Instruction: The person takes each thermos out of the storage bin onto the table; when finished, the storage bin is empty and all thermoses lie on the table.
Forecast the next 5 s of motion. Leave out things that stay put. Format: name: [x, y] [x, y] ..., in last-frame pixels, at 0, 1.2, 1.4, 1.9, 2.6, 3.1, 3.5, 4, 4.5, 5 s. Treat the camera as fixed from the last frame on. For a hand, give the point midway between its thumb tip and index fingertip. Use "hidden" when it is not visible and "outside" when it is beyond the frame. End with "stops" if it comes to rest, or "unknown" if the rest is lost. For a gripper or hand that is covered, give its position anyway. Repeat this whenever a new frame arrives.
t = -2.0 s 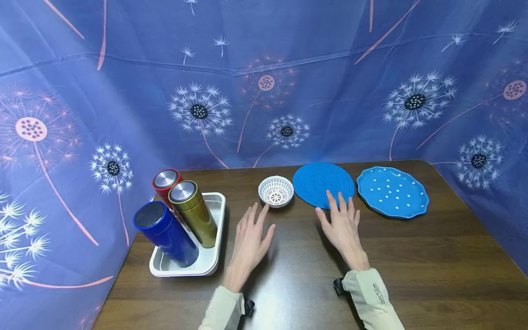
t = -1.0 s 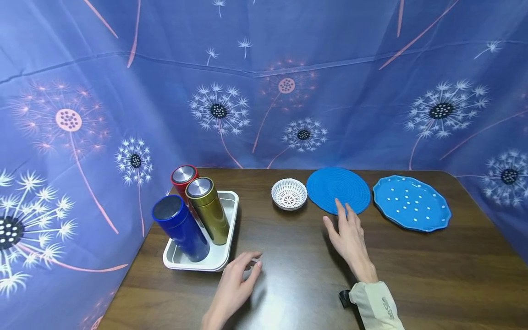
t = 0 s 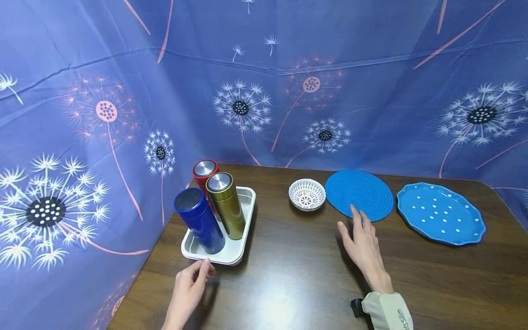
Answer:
left hand: [214, 268] [188, 240] stops
right hand: [353, 214] [358, 212] [355, 213] [340, 215] [290, 207] [258, 201] [243, 199] [234, 200] stops

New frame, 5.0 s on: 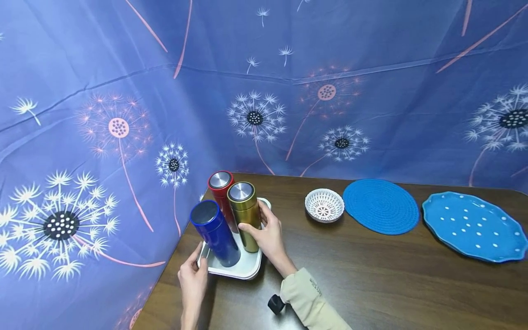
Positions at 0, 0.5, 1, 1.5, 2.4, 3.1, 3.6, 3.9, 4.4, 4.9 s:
gold thermos: [246, 216] [252, 209] [272, 194] [305, 200] [371, 219] [400, 228] [406, 232] stops
right hand: [251, 212] [257, 206] [279, 197] [312, 205] [381, 223] [412, 228] [419, 232] [421, 234] [422, 234] [428, 246]

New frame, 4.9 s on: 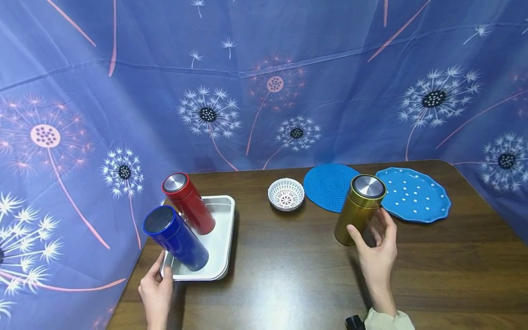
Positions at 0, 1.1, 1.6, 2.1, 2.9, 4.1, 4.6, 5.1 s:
blue thermos: [177, 238] [177, 238] [177, 238] [177, 238] [174, 236] [174, 230] [180, 226] [200, 206]
right hand: [373, 219] [297, 232] [246, 220] [208, 221] [185, 227] [178, 226] [185, 220] [206, 202]

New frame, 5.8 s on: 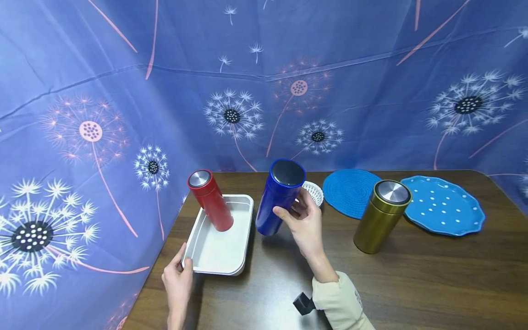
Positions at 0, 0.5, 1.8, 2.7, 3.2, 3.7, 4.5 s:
blue thermos: [278, 197] [309, 203] [328, 211] stops
right hand: [287, 198] [319, 203] [339, 210] [339, 211] [346, 220] [332, 245] [278, 227]

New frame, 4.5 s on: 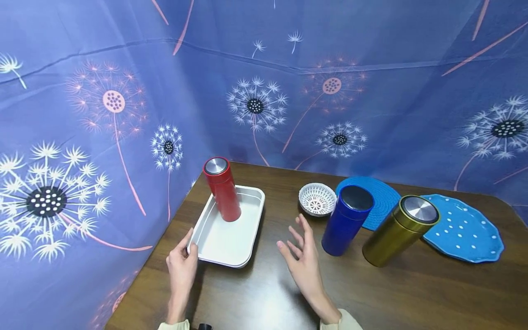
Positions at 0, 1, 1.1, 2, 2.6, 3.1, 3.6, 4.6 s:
red thermos: [224, 189] [224, 189] [224, 189] [225, 189] [235, 187] [266, 181] [293, 192] [292, 210]
right hand: [295, 229] [235, 177] [232, 176] [228, 181] [242, 179] [274, 178] [301, 192] [306, 204]

